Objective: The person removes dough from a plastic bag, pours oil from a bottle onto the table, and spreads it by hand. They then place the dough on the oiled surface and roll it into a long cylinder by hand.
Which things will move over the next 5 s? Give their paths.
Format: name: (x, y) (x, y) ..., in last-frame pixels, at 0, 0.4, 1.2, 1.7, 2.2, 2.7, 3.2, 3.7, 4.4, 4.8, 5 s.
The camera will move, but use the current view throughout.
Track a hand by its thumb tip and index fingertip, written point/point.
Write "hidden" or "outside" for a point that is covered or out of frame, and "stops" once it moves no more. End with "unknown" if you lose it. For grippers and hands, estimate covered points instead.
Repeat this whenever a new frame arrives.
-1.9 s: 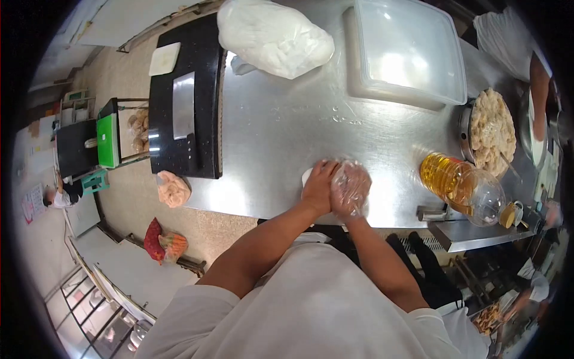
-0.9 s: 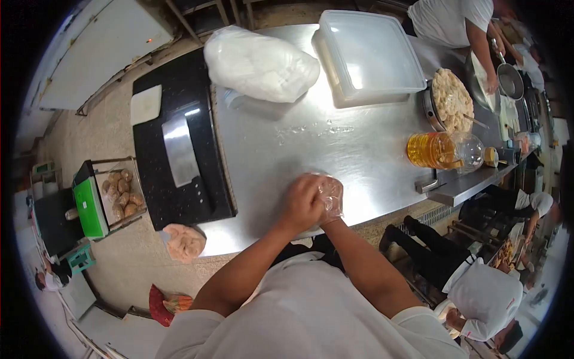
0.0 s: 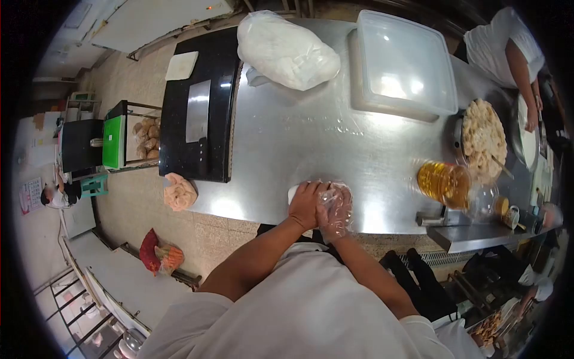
small piece of white dough: (307, 197) (315, 171) (303, 192) (308, 183) (313, 174) (326, 200) (304, 177) (308, 192) (312, 173) stops
left hand: (332, 204)/(329, 184) (339, 165)/(340, 144) (301, 185)/(306, 152) (323, 211)/(329, 186) (335, 170)/(333, 146) (308, 197)/(316, 182) (296, 171)/(300, 128) (321, 192)/(324, 171) (328, 148)/(329, 138) (287, 47)/(274, 67) (290, 36)/(290, 33)
right hand: (320, 201)/(332, 183) (330, 152)/(345, 141) (303, 159)/(314, 154) (322, 191)/(323, 187) (325, 159)/(344, 145) (317, 182)/(326, 184) (299, 139)/(308, 134) (309, 186)/(318, 171) (338, 146)/(324, 147) (297, 145)/(304, 121) (297, 108)/(320, 89)

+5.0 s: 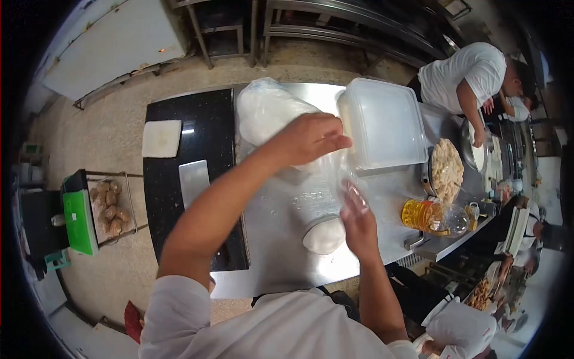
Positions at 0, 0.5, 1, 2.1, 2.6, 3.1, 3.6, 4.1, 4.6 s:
small piece of white dough: (324, 236) (324, 236) (324, 236) (315, 247) (332, 216) (329, 219) (311, 238) (300, 259) (328, 233)
large dough in plastic bag: (278, 117) (293, 133) (291, 129) stops
left hand: (343, 143)/(333, 131) (275, 120)/(275, 91) (293, 135)/(286, 105) (312, 253)/(317, 237) (178, 254)/(180, 241) (165, 239)/(172, 231) (178, 241)/(181, 234) (304, 290)/(316, 274) (347, 210)/(349, 184)
right hand: (343, 206)/(349, 181) (349, 135)/(325, 124) (325, 187)/(328, 177) (317, 242)/(328, 224) (328, 196)/(342, 191) (320, 194)/(335, 190) (315, 227)/(323, 227) (291, 265)/(306, 250) (326, 205)/(337, 184)

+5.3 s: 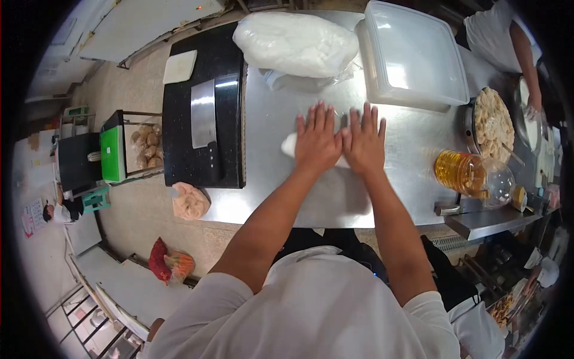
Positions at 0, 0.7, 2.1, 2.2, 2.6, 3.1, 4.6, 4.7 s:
small piece of white dough: (327, 153) (334, 164) (343, 165) (341, 190) (342, 153) (347, 186) (346, 200) (346, 206)
left hand: (341, 133)/(332, 111) (340, 136)/(324, 111) (335, 160)/(318, 135) (333, 199)/(316, 173) (321, 132)/(302, 110) (324, 176)/(308, 153) (305, 210)/(294, 185) (304, 219)/(294, 194)
right hand: (343, 130)/(351, 111) (337, 122)/(344, 101) (338, 160)/(342, 135) (343, 199)/(345, 175) (345, 125)/(355, 101) (327, 189)/(331, 163) (361, 217)/(370, 191) (362, 221)/(370, 194)

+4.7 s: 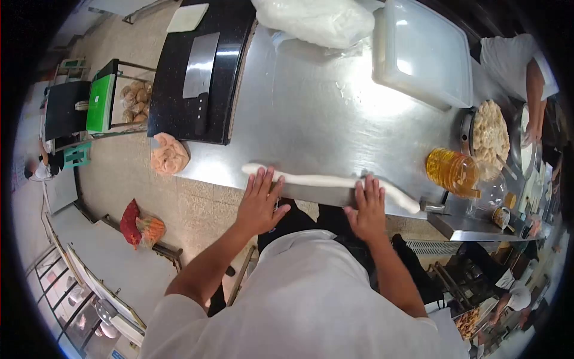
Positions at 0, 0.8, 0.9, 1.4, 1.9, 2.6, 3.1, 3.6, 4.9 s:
small piece of white dough: (332, 181) (349, 135) (348, 140) (350, 135) (345, 156) (350, 149) (337, 154) (285, 161) (274, 147)
bottle of yellow oil: (464, 176) (464, 176) (464, 176) (464, 176) (471, 182) (480, 197) stops
left hand: (286, 188)/(279, 160) (301, 103)/(294, 77) (337, 124)/(337, 97) (353, 112)/(340, 83) (331, 157)/(325, 130) (355, 141)/(350, 112) (284, 146)/(276, 131) (208, 161)/(209, 142) (360, 127)/(353, 100)
right hand: (346, 200)/(358, 174) (373, 139)/(385, 119) (363, 154)/(377, 133) (375, 154)/(389, 134) (441, 155)/(443, 153) (368, 165)/(378, 143) (394, 181)/(405, 166) (332, 116)/(347, 94) (367, 129)/(380, 109)

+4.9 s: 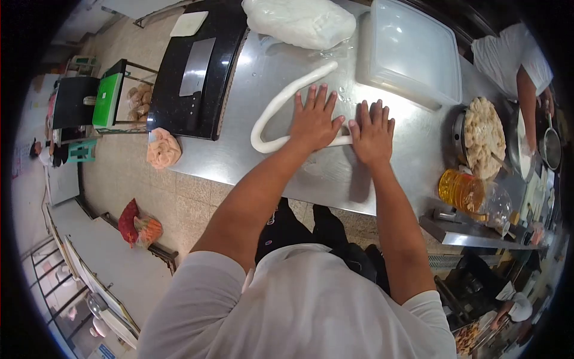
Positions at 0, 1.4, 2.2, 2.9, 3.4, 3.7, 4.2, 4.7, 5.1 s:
small piece of white dough: (258, 144) (243, 121) (229, 138) (222, 136) (222, 126) (222, 126) (222, 126) (222, 126) (223, 133)
large dough in plastic bag: (300, 22) (300, 22) (300, 22) (300, 22) (298, 19) (304, 30) (423, 142) (422, 151) (422, 151)
left hand: (342, 124)/(335, 99) (329, 113)/(333, 101) (295, 154)/(289, 125) (266, 87)/(260, 64) outside outside (429, 105)/(426, 80) (251, 150)/(254, 137) (181, 202)/(182, 193)
right hand: (350, 127)/(362, 107) (334, 161)/(354, 143) (324, 174)/(338, 147) (323, 113)/(345, 98) (334, 13)/(351, 28) (345, 40)/(359, 45) (445, 188)/(440, 177) (352, 184)/(374, 162) (305, 139)/(313, 127)

